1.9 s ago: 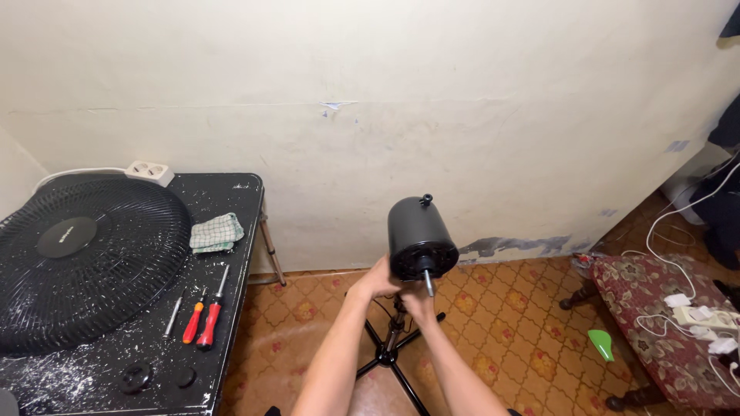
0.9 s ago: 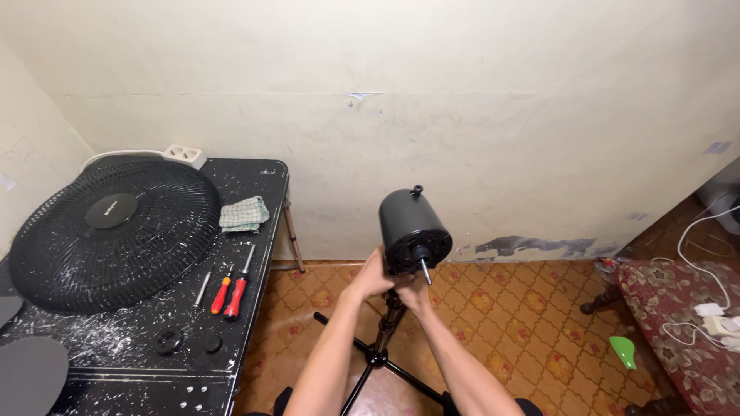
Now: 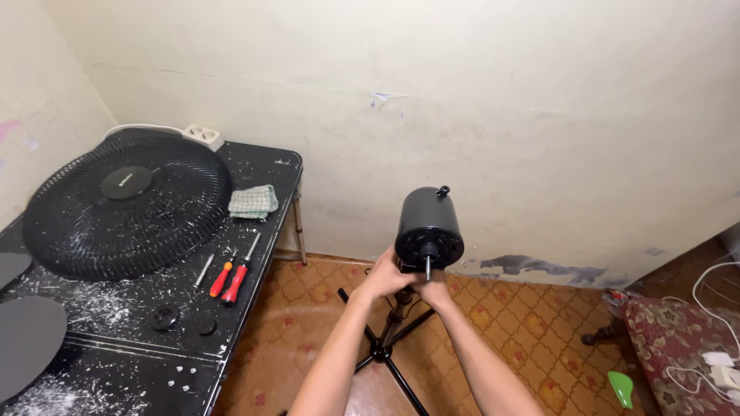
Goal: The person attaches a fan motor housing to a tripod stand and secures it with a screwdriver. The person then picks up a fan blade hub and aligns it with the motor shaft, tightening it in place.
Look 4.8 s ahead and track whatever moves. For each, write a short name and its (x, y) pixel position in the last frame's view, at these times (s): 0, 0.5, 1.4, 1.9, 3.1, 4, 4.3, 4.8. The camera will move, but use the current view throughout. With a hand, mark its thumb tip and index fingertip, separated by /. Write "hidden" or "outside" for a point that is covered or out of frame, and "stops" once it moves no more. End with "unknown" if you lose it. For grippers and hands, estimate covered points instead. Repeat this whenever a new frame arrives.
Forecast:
black fan motor on pedestal stand: (428, 237) (430, 242) (426, 244) (424, 244) (431, 221) stops
left hand: (422, 277)/(410, 235) (423, 275)/(412, 247) (432, 273)/(426, 251) (434, 271)/(427, 255) (411, 239)/(393, 219) (157, 369)/(154, 360) (165, 401)/(161, 388) (144, 389)/(145, 384)
right hand: (412, 281)/(413, 276) (419, 284)/(418, 275) (407, 210)/(406, 206) (405, 210)/(405, 209) (458, 208)/(462, 188) (302, 297)/(292, 295) (267, 299)/(255, 296) (231, 285)/(219, 278)

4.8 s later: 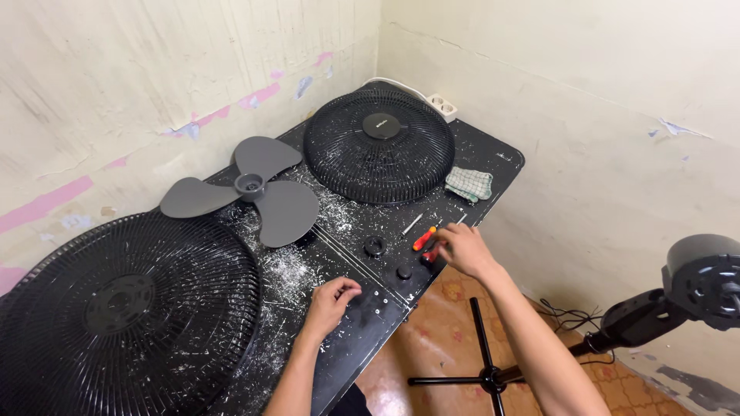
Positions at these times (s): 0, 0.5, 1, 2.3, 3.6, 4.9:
red and yellow screwdriver: (427, 236) (432, 227) (430, 218) (608, 362) outside outside
small metal screw: hidden hidden hidden (545, 298) outside outside
left hand: (357, 290)/(357, 287) (353, 282)/(350, 281) (350, 280)/(352, 273) (531, 293)/(549, 289) outside outside
right hand: (442, 249)/(435, 237) (414, 255)/(412, 238) (422, 227)/(426, 220) (623, 379)/(625, 374) outside outside

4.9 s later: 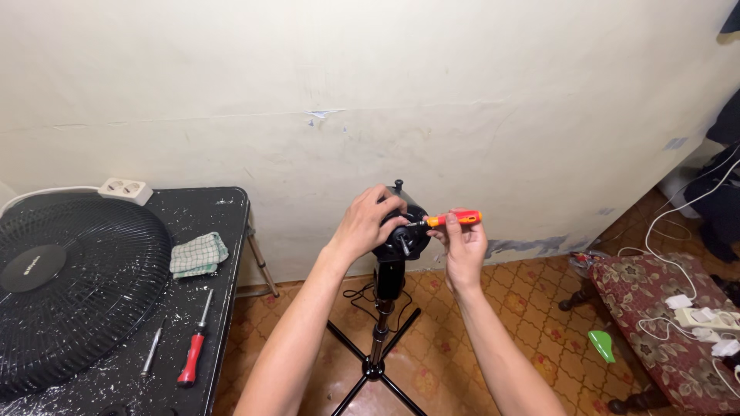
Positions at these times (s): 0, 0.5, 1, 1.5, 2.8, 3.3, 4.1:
red and yellow screwdriver: (447, 220) (437, 220) (422, 232) (407, 246) hidden hidden (410, 234)
right hand: (453, 216)/(452, 211) (432, 222)/(438, 213) (411, 233)/(425, 219) (391, 258)/(409, 243) (403, 248)/(399, 223) (397, 245)/(397, 224) (403, 241)/(416, 223)

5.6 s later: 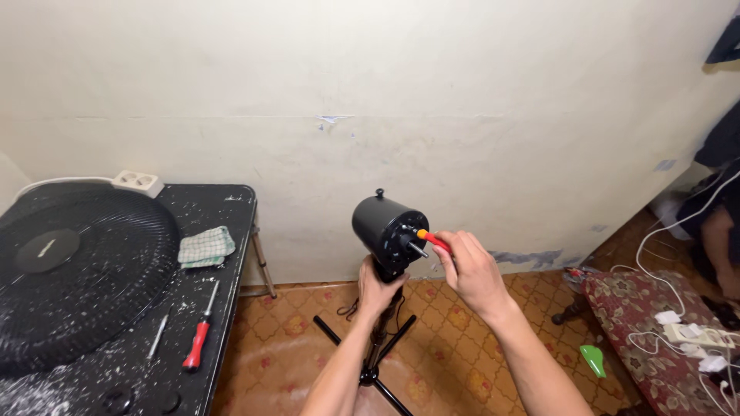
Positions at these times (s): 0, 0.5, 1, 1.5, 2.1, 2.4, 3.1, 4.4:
black fan motor on pedestal stand: (387, 237) (364, 276) (351, 279) (341, 290) (324, 283) (325, 284) (326, 284) (334, 288)
red and yellow screwdriver: (430, 239) (426, 269) (404, 286) (383, 269) (377, 265) (389, 266) (381, 270) (392, 271)
left hand: (406, 275)/(379, 255) (392, 301)/(360, 292) (354, 318)/(336, 286) (348, 282)/(343, 237) (351, 266)/(353, 236) (348, 267)/(356, 247) (346, 266)/(354, 250) (359, 271)/(362, 253)
right hand: (435, 248)/(437, 236) (443, 280)/(441, 261) (412, 300)/(416, 280) (394, 284)/(396, 265) (395, 265)/(391, 246) (403, 275)/(417, 246) (383, 276)/(406, 256) (393, 273)/(398, 262)

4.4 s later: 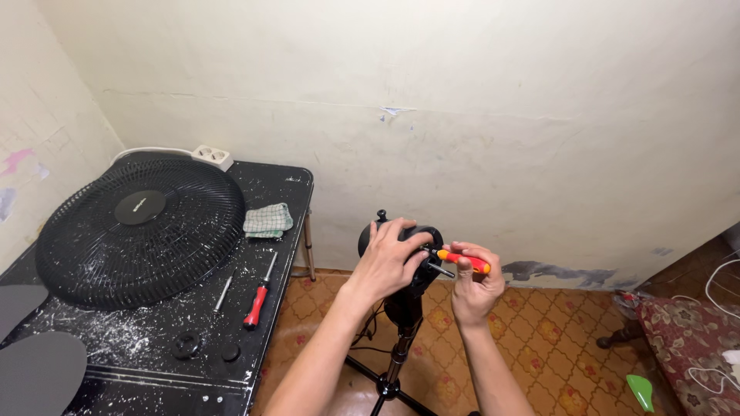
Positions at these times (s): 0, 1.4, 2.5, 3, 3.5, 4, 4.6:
red and yellow screwdriver: (459, 259) (427, 247) (452, 242) stops
left hand: (424, 257)/(428, 239) (399, 253)/(394, 221) (444, 254)/(445, 230) stops
right hand: (462, 259)/(465, 251) (453, 262)/(430, 239) (452, 247)/(459, 231) (487, 260)/(471, 241) (464, 254)/(487, 252) (469, 252)/(478, 239) (470, 250)/(476, 235)

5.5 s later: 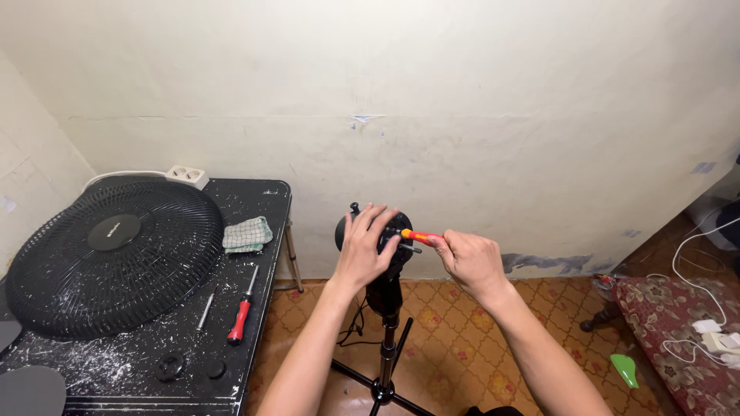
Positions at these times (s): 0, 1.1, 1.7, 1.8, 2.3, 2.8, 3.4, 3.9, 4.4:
black fan motor on pedestal stand: (383, 251) (370, 248) (350, 243) (350, 243) (350, 243) (350, 243) (355, 243) (365, 247) (357, 241)
red and yellow screwdriver: (419, 236) (407, 233) (413, 228) (412, 229) (425, 232) (421, 229) (410, 229) (406, 229) (403, 232)
left hand: (398, 241)/(394, 213) (378, 244)/(365, 210) (396, 242)/(383, 214) (408, 245)/(398, 218) (421, 240)/(417, 227) (412, 232)/(412, 221) (397, 234)/(395, 220) (383, 245)/(377, 203) (382, 245)/(379, 210)
right hand: (430, 238)/(451, 250) (408, 234)/(417, 226) (431, 224)/(432, 184) (432, 222)/(437, 182) (476, 186)/(452, 153) (439, 192)/(421, 171) (417, 237)/(419, 219) (423, 239)/(422, 227) (420, 240)/(421, 231)

